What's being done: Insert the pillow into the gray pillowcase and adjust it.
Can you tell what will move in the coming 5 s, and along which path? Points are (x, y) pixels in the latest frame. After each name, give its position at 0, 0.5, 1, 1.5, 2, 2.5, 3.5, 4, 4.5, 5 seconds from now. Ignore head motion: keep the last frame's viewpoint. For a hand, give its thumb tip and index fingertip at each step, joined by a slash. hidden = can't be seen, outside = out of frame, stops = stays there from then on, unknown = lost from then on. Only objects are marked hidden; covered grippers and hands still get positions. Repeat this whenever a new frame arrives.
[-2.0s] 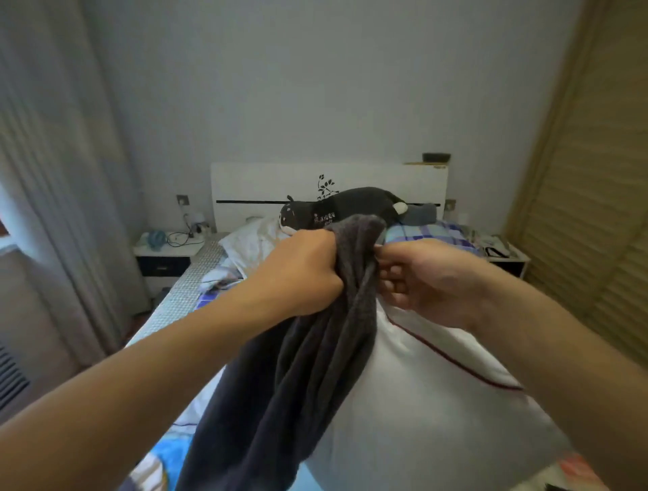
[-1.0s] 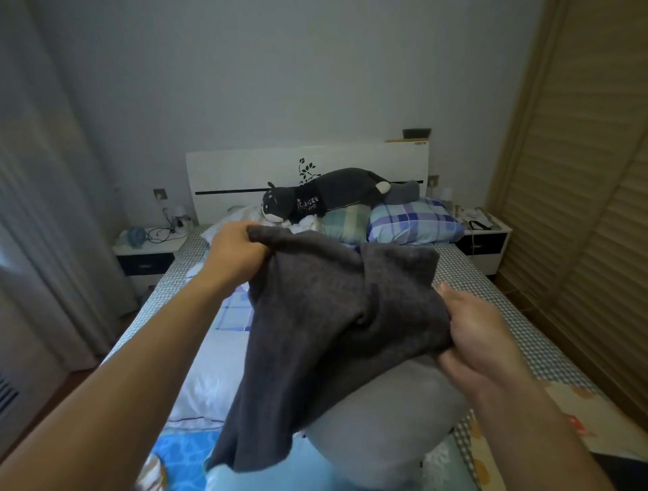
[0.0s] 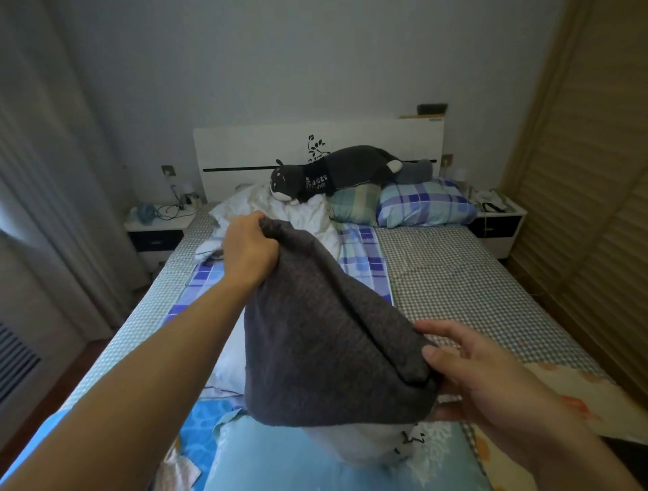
gray pillowcase: (324, 344) (310, 282) (304, 286) (317, 289) (301, 335) (299, 382) outside (220, 457) outside outside
white pillow with dark red piping: (364, 440) (377, 413) (349, 416) (362, 396) (373, 416) (359, 378) (268, 458) (371, 478) outside outside
left hand: (263, 241)/(271, 233) (361, 335)/(339, 309) (317, 331)/(300, 322) (338, 361)/(328, 350) (343, 415)/(330, 415) (271, 329)/(238, 334) outside outside outside (222, 482)/(214, 468)
right hand: (419, 349)/(406, 330) (403, 312)/(377, 304) (361, 329)/(346, 326) (381, 324)/(367, 321) (383, 323)/(373, 320) (351, 418)/(344, 423) (326, 425)/(331, 413) (426, 456)/(449, 449) (283, 431)/(292, 397) (317, 476)/(335, 463)

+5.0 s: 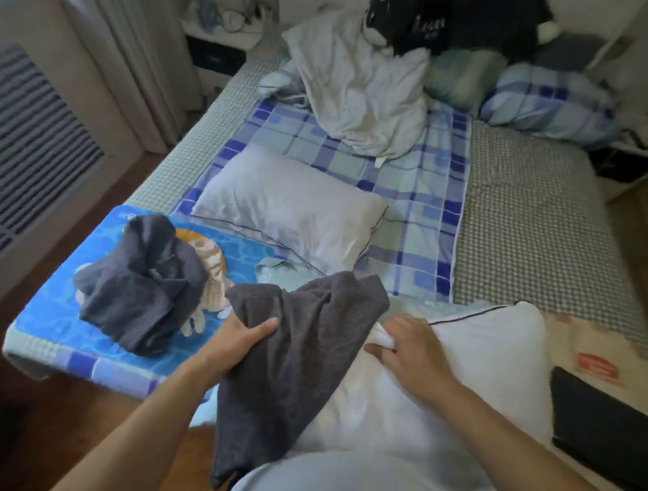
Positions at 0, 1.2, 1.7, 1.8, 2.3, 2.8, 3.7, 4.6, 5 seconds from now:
gray pillowcase: (289, 359) (359, 292) (318, 257) (316, 255) (329, 257) (331, 302) (331, 301) (352, 324) (364, 319)
white pillow with dark red piping: (435, 400) (437, 385) (409, 346) (408, 341) (418, 353) (469, 359) (464, 370) (515, 397) (510, 401)
left hand: (276, 319)/(268, 305) (298, 247)/(269, 223) (296, 296)/(302, 303) (299, 296)/(296, 292) (319, 288)/(307, 284) (383, 380)/(375, 384) (258, 380)/(257, 383) (304, 258)/(295, 253) (262, 250)/(249, 252)
right hand: (365, 348)/(387, 345) (555, 303)/(551, 290) (438, 305)/(435, 288) (407, 314)/(400, 294) (404, 359)/(398, 327) (393, 354)/(384, 342) (412, 304)/(401, 304) (462, 320)/(448, 288) (528, 276)/(506, 265)

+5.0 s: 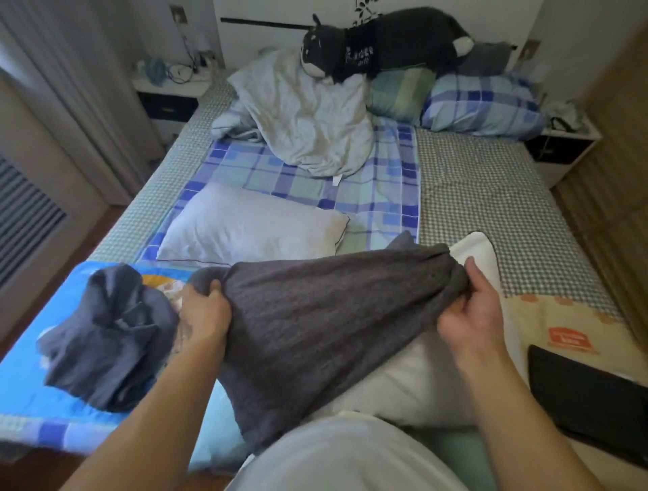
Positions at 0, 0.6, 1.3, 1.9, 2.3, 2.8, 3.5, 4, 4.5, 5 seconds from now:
gray pillowcase: (319, 329) (316, 368) (273, 345) (313, 304) (287, 296) (252, 331) (275, 325) (278, 316) (283, 316) (268, 311)
white pillow with dark red piping: (425, 375) (463, 376) (503, 358) (442, 329) (358, 340) (319, 340) (319, 340) (363, 355) (377, 347) (358, 356)
left hand: (214, 281)/(204, 286) (340, 282)/(330, 261) (385, 281)/(367, 299) (293, 359)/(308, 366) (310, 369)/(310, 335) (188, 420)/(193, 411) (203, 385)/(190, 375) (330, 355)/(321, 371) (335, 381)/(324, 377) (253, 401)/(250, 410)
right hand: (453, 260)/(435, 254) (383, 430)/(404, 428) (450, 277)/(442, 276) (357, 411)/(366, 388) (314, 432)/(313, 410) (293, 327)/(283, 324) (322, 395)/(310, 385) (381, 324)/(372, 317) (367, 397)/(356, 348) (350, 366)/(333, 339)

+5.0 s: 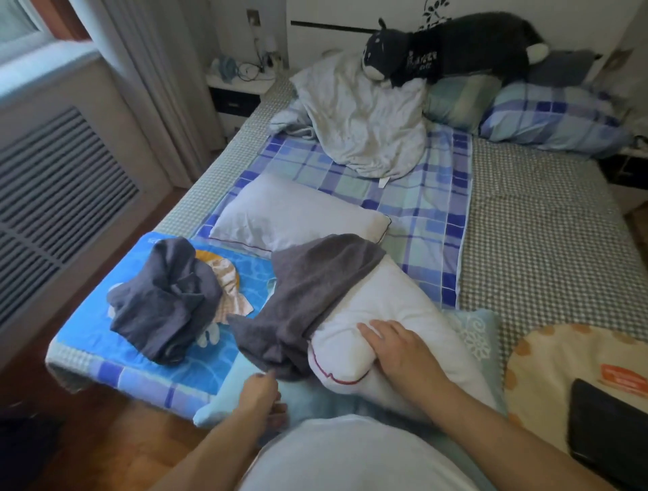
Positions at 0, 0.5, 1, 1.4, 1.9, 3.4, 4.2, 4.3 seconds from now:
gray pillowcase: (304, 294) (320, 237) (374, 251) (372, 233) (392, 217) (396, 218) (380, 214) (380, 211)
white pillow with dark red piping: (390, 329) (378, 332) (410, 357) (462, 377) (431, 318) (444, 303) (421, 297) (423, 297)
left hand: (281, 373)/(277, 382) (335, 251)/(345, 254) (393, 330)/(394, 336) (409, 328)/(409, 319) (398, 288)/(391, 275) (373, 293)/(398, 268) (384, 270)/(377, 271) (377, 258)/(370, 259)
right hand: (376, 357)/(363, 328) (401, 272)/(392, 273) (391, 394)/(372, 390) (399, 286)/(408, 244) (435, 279)/(433, 261) (434, 258)/(435, 260) (397, 274)/(397, 265) (390, 280)/(385, 264)

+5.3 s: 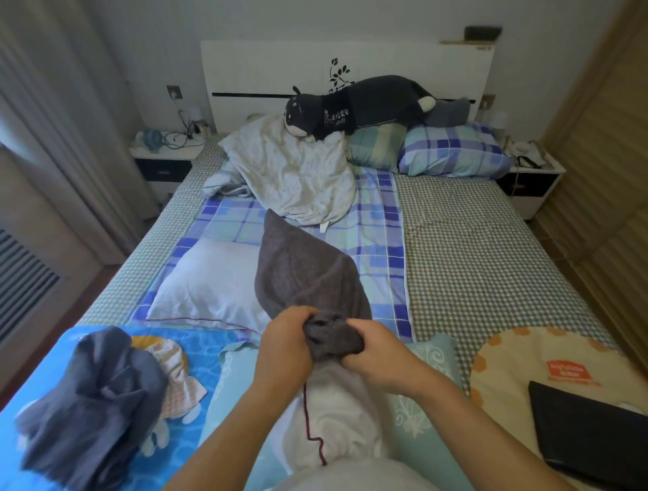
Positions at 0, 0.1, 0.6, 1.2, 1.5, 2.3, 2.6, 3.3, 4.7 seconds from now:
gray pillowcase: (309, 281) (312, 281) (294, 293) (266, 335) (270, 338) (253, 370) (259, 361) (248, 366) (320, 314)
white pillow with dark red piping: (334, 410) (335, 408) (312, 393) (393, 350) (396, 359) (399, 421) (410, 405) (405, 395) (407, 350)
left hand: (314, 335)/(325, 319) (315, 355)/(327, 334) (301, 318)/(314, 312) (334, 345)/(349, 322) (319, 382)/(331, 367) (378, 391)/(380, 395) (371, 349)/(367, 360) (361, 327)/(362, 324) (282, 260)/(302, 233)
right hand: (342, 358)/(337, 353) (351, 360)/(340, 351) (308, 393)/(338, 382) (434, 310)/(432, 310) (391, 369)/(379, 340) (410, 445)/(391, 400) (410, 361)/(402, 348) (383, 322)/(403, 331) (424, 282)/(399, 288)

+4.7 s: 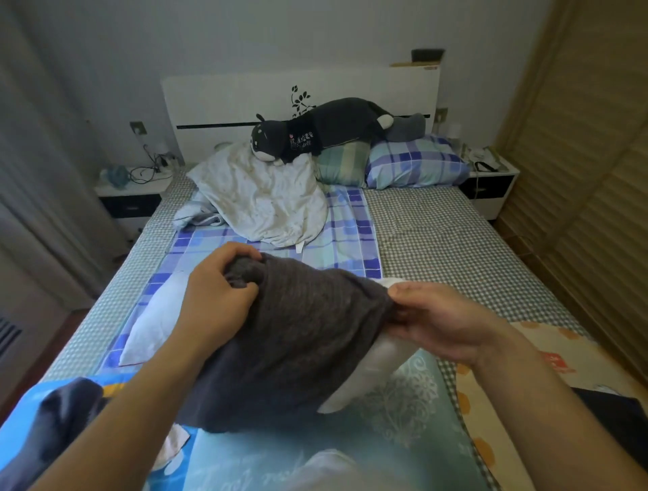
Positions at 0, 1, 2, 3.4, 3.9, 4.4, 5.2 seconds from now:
gray pillowcase: (289, 339) (286, 328) (296, 264) (178, 334) (208, 209) (346, 337) (312, 331)
white pillow with dark red piping: (377, 364) (380, 365) (310, 350) (238, 338) (266, 167) (354, 387) (329, 365)
left hand: (246, 289)/(262, 261) (217, 272)/(237, 253) (261, 313)/(261, 288) (211, 234)/(201, 249) outside/(197, 12) (247, 398)/(244, 394) (205, 408)/(194, 415)
right hand: (386, 296)/(365, 304) (445, 278)/(440, 281) (354, 284)/(361, 297) (218, 353)/(223, 308) (282, 165)/(279, 121) (295, 426)/(276, 390) (252, 432)/(224, 424)

